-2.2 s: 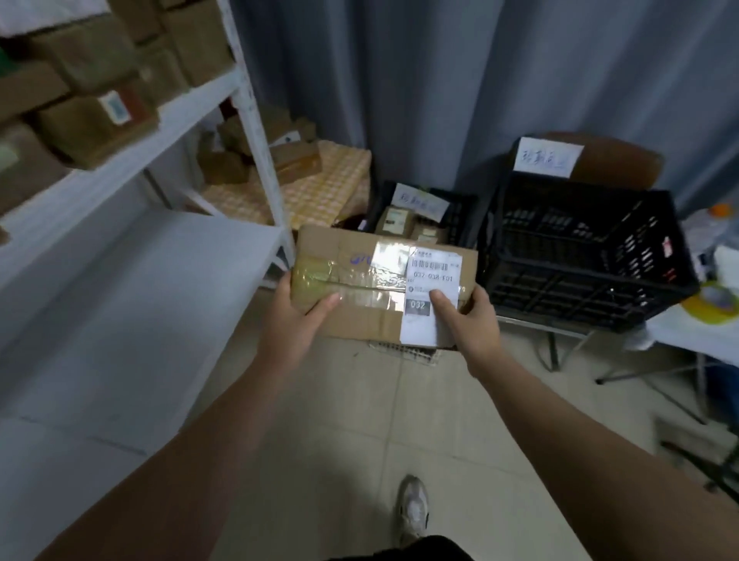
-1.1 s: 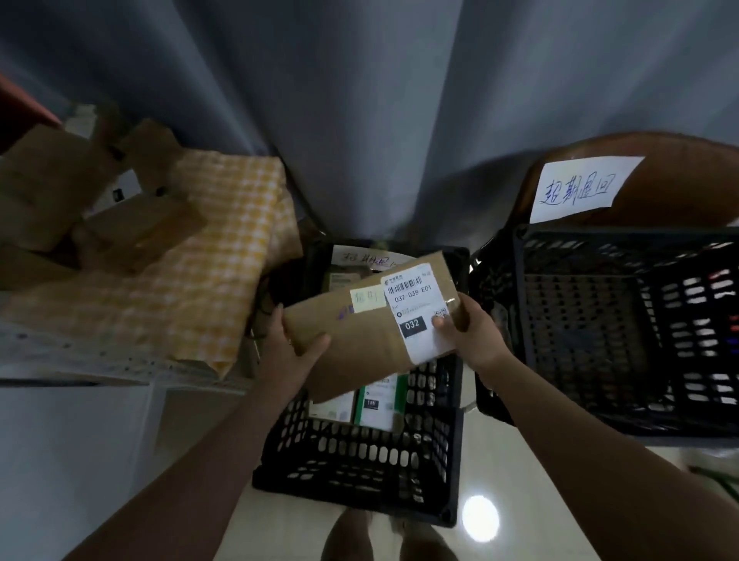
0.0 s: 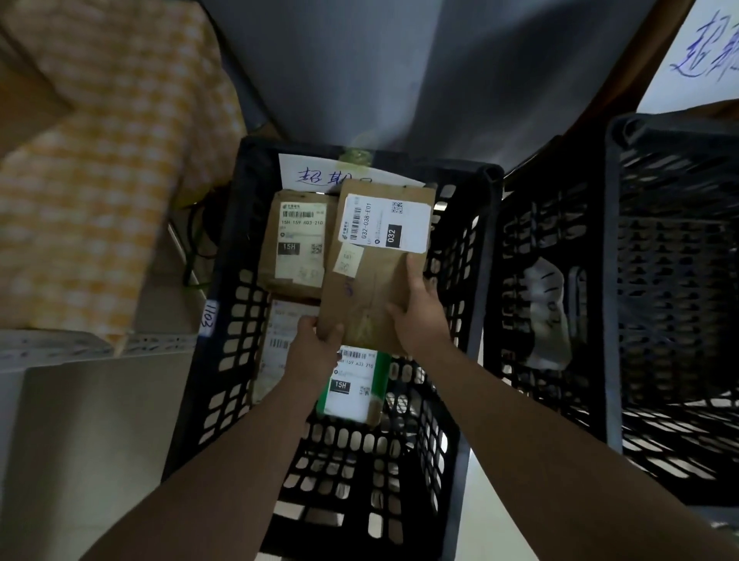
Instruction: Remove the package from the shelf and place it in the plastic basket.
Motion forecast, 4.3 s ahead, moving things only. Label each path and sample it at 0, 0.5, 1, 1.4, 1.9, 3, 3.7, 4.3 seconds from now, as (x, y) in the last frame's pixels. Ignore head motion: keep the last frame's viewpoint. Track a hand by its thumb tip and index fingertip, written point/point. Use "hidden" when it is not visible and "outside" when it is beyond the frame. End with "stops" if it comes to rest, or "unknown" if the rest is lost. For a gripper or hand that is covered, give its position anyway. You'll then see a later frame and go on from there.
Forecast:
flat wide cardboard box with 032 label: (376, 266) (374, 267) (365, 303) stops
left hand: (339, 323)/(326, 323) (319, 298)/(308, 285) unknown
right hand: (392, 302)/(413, 249) (391, 303)/(396, 253) (105, 544)/(153, 301) unknown

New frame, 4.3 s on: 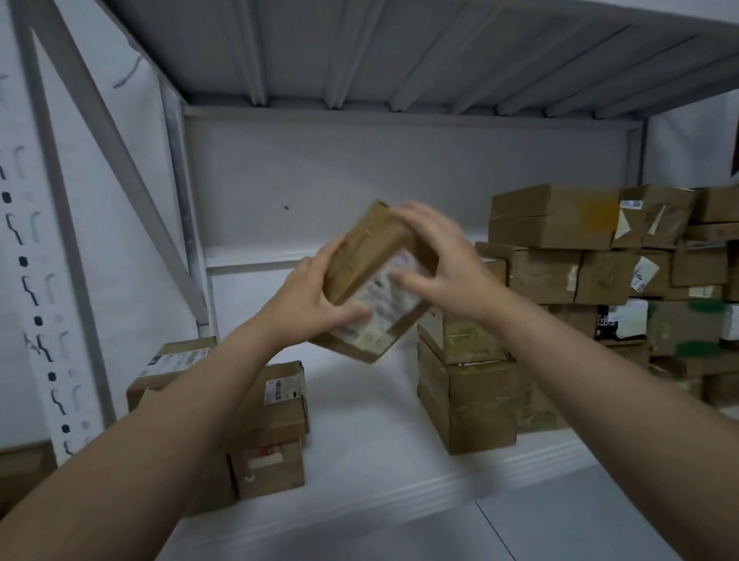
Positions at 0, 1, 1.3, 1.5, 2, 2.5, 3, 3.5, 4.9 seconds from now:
cardboard box with B15 label and sticky note: (372, 281) (397, 276) (519, 339) (649, 386) outside outside outside outside outside
left hand: (376, 309)/(356, 238) (353, 277)/(356, 265) (475, 343)/(456, 316) (609, 385)/(573, 356) outside outside outside outside outside
right hand: (391, 272)/(388, 210) (451, 274)/(451, 255) (573, 346)/(558, 326) (725, 401)/(688, 381) outside outside outside outside outside

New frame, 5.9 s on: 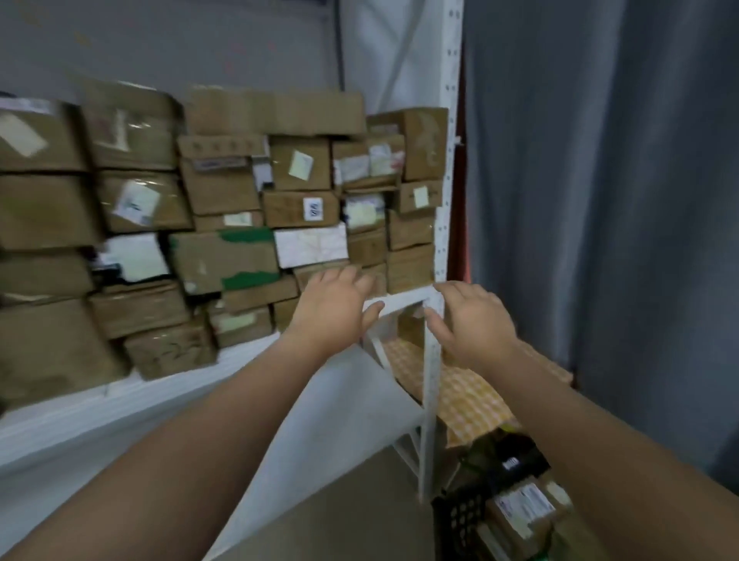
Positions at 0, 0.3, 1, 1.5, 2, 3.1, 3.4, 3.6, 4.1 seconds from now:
left hand: (380, 300)/(371, 273) (216, 288)/(212, 247) outside outside outside outside outside outside outside
right hand: (426, 307)/(433, 282) (279, 277)/(291, 245) outside outside outside outside outside outside outside

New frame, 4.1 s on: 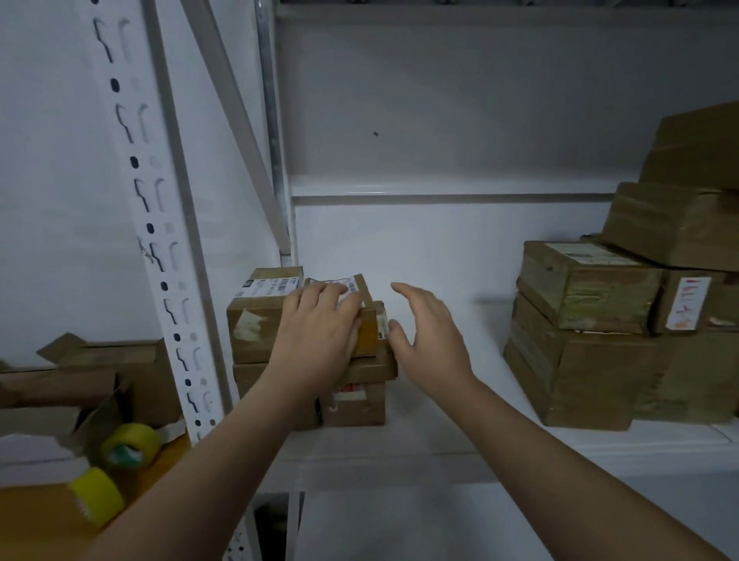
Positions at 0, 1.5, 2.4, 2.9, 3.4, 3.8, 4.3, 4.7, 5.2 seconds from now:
cardboard box with orange patch and sticky note: (696, 147) outside outside outside outside hidden hidden outside outside
left hand: (356, 318)/(354, 299) outside outside outside outside unknown
right hand: (392, 315)/(392, 278) outside outside outside unknown

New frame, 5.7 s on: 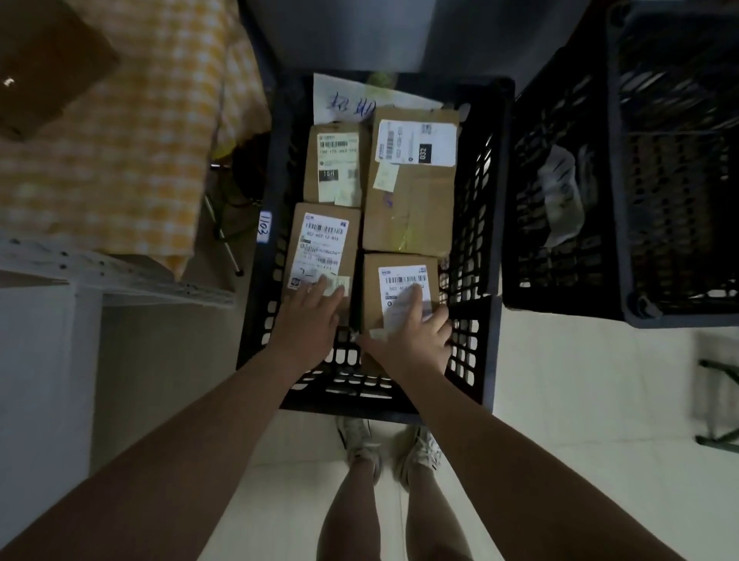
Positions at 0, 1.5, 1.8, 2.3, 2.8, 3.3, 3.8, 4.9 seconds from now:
cardboard box with orange patch and sticky note: (401, 307) (405, 347) (405, 347) hidden hidden hidden hidden hidden
left hand: (335, 311)/(338, 280) (226, 467)/(66, 299) unknown
right hand: (354, 333)/(418, 285) (475, 303)/(453, 54) unknown

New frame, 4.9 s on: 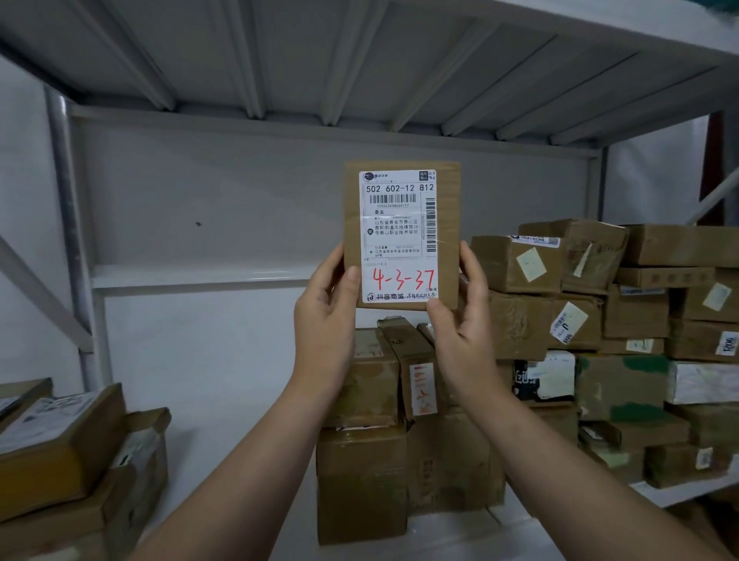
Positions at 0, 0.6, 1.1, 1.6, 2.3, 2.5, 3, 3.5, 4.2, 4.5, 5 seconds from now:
cardboard box marked 4-3-37: (402, 235) (158, 341) (196, 500) (164, 506) (162, 517) stops
cardboard box marked 4-3-41: (369, 379) (369, 379) (369, 379) (369, 379) (353, 377) (357, 374) (355, 340) (335, 337) (192, 391) (183, 442) (178, 444)
left hand: (358, 271)/(350, 237) (166, 424)/(96, 345) (170, 535)/(192, 476) (127, 550)/(135, 520) (343, 391)/(335, 343) (350, 380)/(340, 350) (325, 381)/(305, 354) (281, 384)/(283, 357) (172, 453)/(138, 388) (143, 459)/(151, 428) (148, 454)/(156, 428)
right hand: (426, 294)/(459, 243) (180, 397)/(225, 319) (206, 525)/(222, 476) (179, 522)/(200, 472) (382, 422)/(391, 385) (386, 394)/(402, 355) (382, 384)/(397, 373) (367, 373)/(379, 333) (200, 427)/(221, 383) (205, 444)/(202, 411) (208, 462)/(213, 411)

